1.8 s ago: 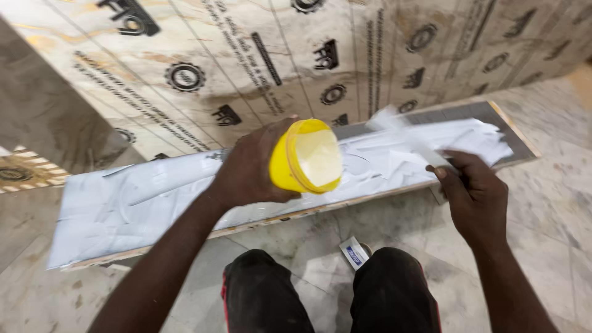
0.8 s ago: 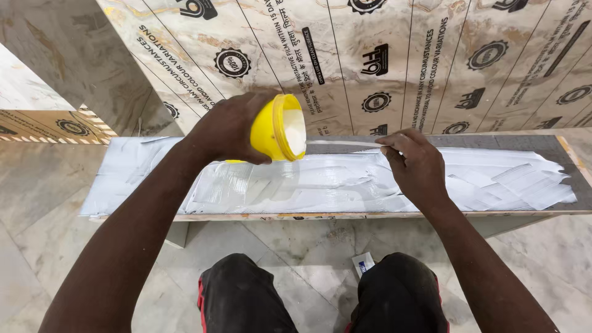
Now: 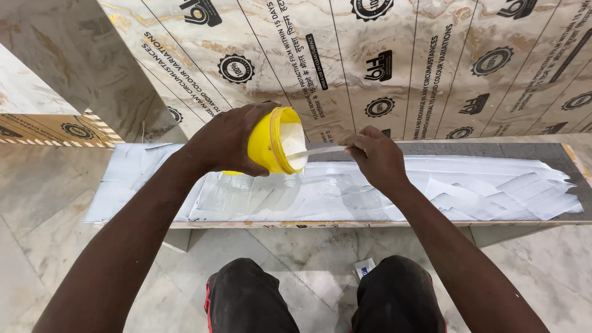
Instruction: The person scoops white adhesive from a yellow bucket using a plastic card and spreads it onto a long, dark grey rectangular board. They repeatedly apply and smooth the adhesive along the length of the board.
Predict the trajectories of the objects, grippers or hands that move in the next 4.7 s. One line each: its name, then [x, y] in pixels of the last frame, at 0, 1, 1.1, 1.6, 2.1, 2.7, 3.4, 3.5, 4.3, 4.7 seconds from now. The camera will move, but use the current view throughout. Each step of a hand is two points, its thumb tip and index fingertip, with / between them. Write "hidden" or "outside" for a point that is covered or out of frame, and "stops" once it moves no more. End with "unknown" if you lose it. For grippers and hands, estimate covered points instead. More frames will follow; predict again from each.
yellow adhesive bucket: [278, 141] [282, 139] [284, 139] [295, 138] [295, 128] [300, 144] [309, 150] [316, 154] [338, 155] [367, 170]
narrow white plastic strip: [319, 151] [317, 126] [319, 126] [333, 128] [360, 127] [354, 138] [411, 181] [419, 183] [404, 178] [497, 192]
left hand: [263, 177]/[277, 108] [268, 173]/[284, 106] [269, 174]/[286, 105] [279, 173]/[294, 103] [292, 163]/[284, 92] [302, 171]/[281, 105] [313, 185]/[286, 113] [318, 189]/[294, 113] [335, 188]/[319, 111] [372, 206]/[336, 140]
right hand: [348, 149]/[346, 144] [343, 126]/[338, 121] [346, 126]/[342, 121] [367, 129]/[361, 124] [397, 147]/[398, 137] [382, 175]/[382, 167] [441, 191]/[441, 186] [449, 193]/[448, 186] [462, 203]/[445, 185] [530, 216]/[527, 210]

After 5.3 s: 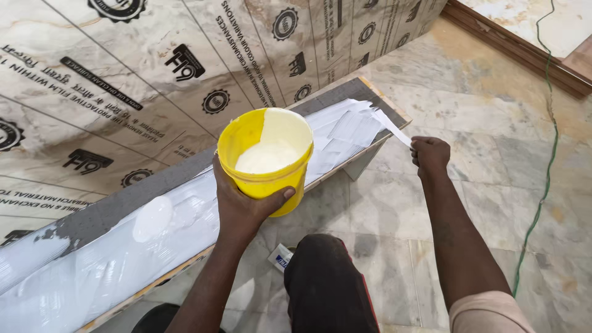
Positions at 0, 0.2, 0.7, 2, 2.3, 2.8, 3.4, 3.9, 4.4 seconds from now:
yellow adhesive bucket: [266, 157] [281, 156] [350, 175] [336, 218] [328, 222] stops
narrow white plastic strip: [393, 129] [404, 128] [396, 123] [371, 225] [345, 225] [332, 228] stops
white plastic card with blue logo: [281, 258] [281, 258] [281, 258] [281, 258] [291, 264] [289, 271] [365, 228] [335, 189] [247, 158]
left hand: [292, 191]/[239, 146] [305, 190]/[252, 144] [361, 218]/[316, 150] [326, 254]/[311, 224] [288, 267]/[277, 242] [280, 268]/[267, 246] [345, 239]/[342, 233] outside outside
right hand: [413, 142]/[412, 140] [424, 143]/[423, 141] [421, 154]/[408, 146] [400, 246]/[398, 243] [365, 242]/[366, 242] [363, 250]/[367, 247] [384, 249]/[377, 249] [339, 196]/[334, 191] [259, 161]/[264, 168]

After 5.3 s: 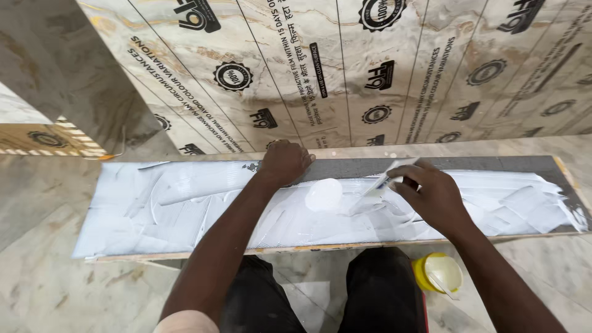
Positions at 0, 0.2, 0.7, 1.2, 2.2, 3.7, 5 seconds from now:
white plastic card with blue logo: [388, 179] [362, 179] [351, 162] [313, 173] [258, 162] [300, 167] [328, 182]
left hand: [313, 158]/[301, 162] [317, 155]/[305, 163] [296, 215]/[290, 220] [290, 248]/[289, 245] [294, 245]/[298, 241] [297, 244]/[304, 242] [294, 247]/[299, 244]
right hand: [394, 187]/[392, 175] [375, 178]/[377, 170] [359, 162]/[362, 156] [319, 167]/[319, 161] [259, 155]/[261, 148] [303, 164]/[311, 158] [327, 177]/[331, 170]

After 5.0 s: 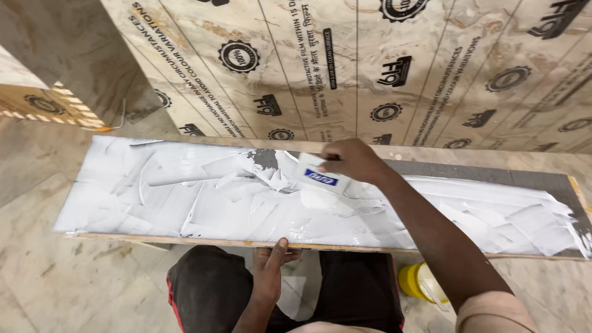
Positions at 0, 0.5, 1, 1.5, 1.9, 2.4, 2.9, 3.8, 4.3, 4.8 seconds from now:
white plastic card with blue logo: [323, 175] [348, 154] [361, 153] [309, 152] [279, 161] [261, 132] [302, 133] [272, 176] [249, 160] [389, 171]
right hand: [323, 170]/[327, 164] [350, 151]/[352, 147] [365, 149]/[362, 138] [310, 143]/[314, 136] [278, 150]/[279, 141] [261, 127]/[263, 118] [300, 130]/[305, 125] [275, 168]/[279, 152] [253, 153]/[260, 146] [394, 167]/[403, 165]

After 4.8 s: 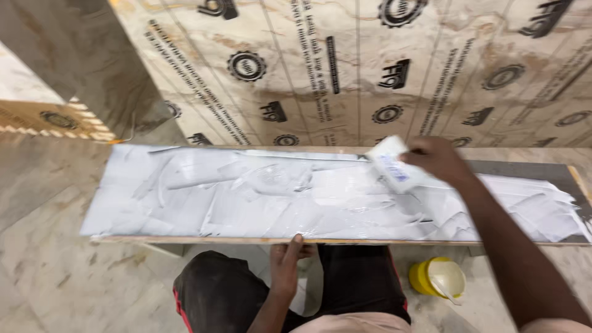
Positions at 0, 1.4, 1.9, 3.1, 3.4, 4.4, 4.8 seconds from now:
white plastic card with blue logo: [395, 166] [403, 157] [429, 139] [468, 157] [435, 163] [548, 140] hidden
left hand: [298, 234]/[306, 236] [292, 235]/[298, 234] [291, 234]/[300, 233] [283, 238]/[282, 234] [277, 241]/[274, 234] unknown
right hand: [399, 161]/[408, 160] [405, 149]/[409, 145] [428, 135]/[430, 131] [473, 150]/[479, 149] [445, 154]/[449, 152] [567, 140]/[575, 140] outside

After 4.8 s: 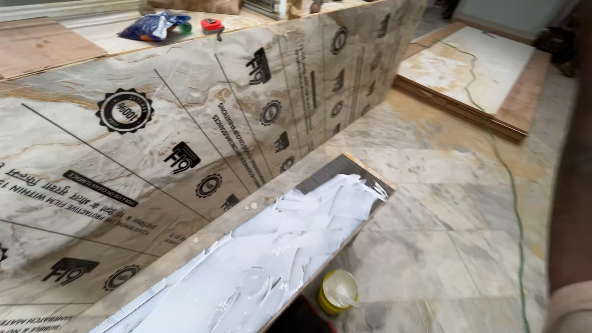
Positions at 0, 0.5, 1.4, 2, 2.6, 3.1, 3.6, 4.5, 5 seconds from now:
white plastic card with blue logo: hidden hidden [398, 238] [395, 231] [432, 149] [396, 157] [370, 163] [182, 291] outside
left hand: [277, 320]/[277, 318] [367, 231]/[371, 225] [382, 281]/[383, 276] [368, 264]/[372, 265] [388, 205]/[385, 200] [409, 180]/[395, 163] [360, 253]/[359, 255] [305, 261]/[309, 256] [312, 255]/[318, 253]
right hand: [480, 16]/[484, 17] [493, 115]/[494, 115] [412, 254]/[410, 246] [402, 242]/[402, 236] [439, 156]/[443, 153] outside [378, 158]/[377, 151] [189, 293]/[180, 280] [138, 331]/outside

